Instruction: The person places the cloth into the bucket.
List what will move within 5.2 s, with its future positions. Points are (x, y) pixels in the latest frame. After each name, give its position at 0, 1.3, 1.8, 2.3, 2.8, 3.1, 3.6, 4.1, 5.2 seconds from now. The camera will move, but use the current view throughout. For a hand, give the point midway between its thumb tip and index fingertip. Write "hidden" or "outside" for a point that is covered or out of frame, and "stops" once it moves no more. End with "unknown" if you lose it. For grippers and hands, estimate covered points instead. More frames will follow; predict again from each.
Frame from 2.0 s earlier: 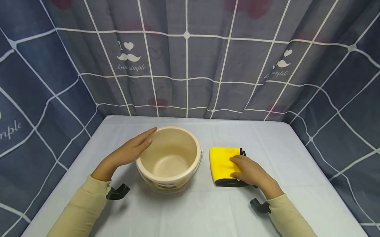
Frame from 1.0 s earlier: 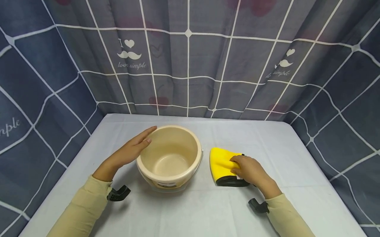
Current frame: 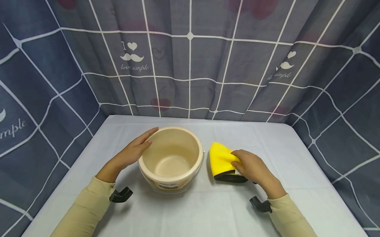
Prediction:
yellow cloth with black trim: (226, 163) (226, 152) (227, 149) (225, 146) (223, 144) (222, 142) (220, 141) (218, 140) (207, 139)
right hand: (232, 161) (233, 150) (235, 146) (234, 144) (232, 141) (231, 140) (229, 139) (228, 138) (216, 136)

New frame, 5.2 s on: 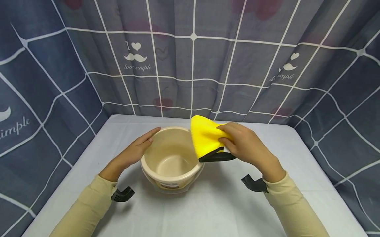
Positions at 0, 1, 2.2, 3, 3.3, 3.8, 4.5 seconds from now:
yellow cloth with black trim: (209, 139) (199, 141) (191, 143) (186, 146) (184, 148) (181, 150) (179, 152)
right hand: (219, 136) (207, 137) (199, 138) (193, 139) (191, 140) (187, 142) (183, 144)

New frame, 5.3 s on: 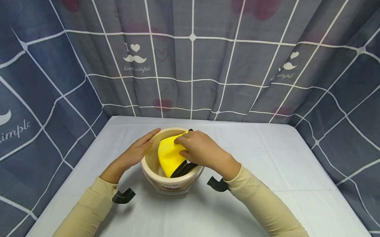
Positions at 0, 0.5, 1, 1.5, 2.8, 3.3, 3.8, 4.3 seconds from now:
yellow cloth with black trim: (176, 155) (174, 157) (174, 159) (173, 159) (179, 163) (180, 163) (180, 162) (182, 160)
right hand: (177, 149) (175, 152) (174, 155) (173, 156) (175, 155) (174, 154) (177, 153) (179, 151)

